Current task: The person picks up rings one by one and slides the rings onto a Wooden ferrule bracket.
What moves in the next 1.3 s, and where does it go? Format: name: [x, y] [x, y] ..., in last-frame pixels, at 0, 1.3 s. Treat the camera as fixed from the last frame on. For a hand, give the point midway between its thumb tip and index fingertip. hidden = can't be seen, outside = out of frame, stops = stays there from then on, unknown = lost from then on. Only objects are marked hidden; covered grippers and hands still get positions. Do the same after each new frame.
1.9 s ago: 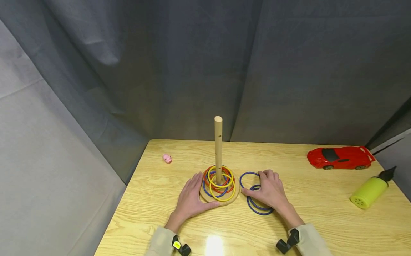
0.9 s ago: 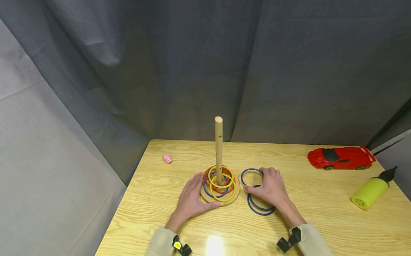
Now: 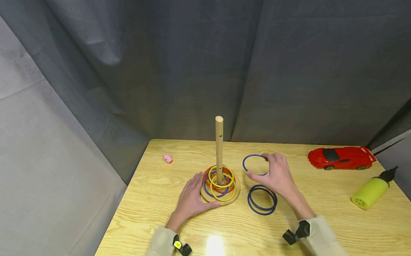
blue plastic ring: [256, 165] [248, 127]
right hand: [260, 164] [251, 128]

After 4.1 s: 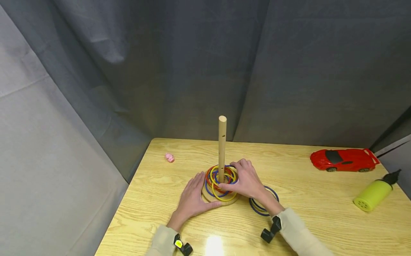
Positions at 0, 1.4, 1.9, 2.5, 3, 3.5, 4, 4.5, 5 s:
blue plastic ring: [265, 198] [265, 198] [265, 198] [266, 195] [267, 193] [266, 183] [263, 172] [256, 150] [251, 129]
right hand: [230, 174] [256, 185] [265, 191] [268, 192] [270, 189] [269, 180] [264, 170] [258, 149] [252, 128]

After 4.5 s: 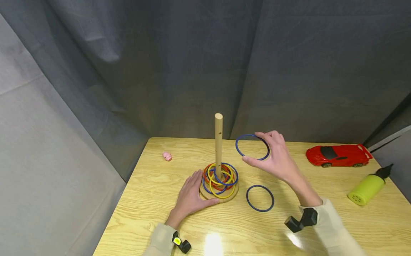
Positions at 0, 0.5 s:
blue plastic ring: [252, 147] [246, 126]
right hand: [255, 146] [248, 126]

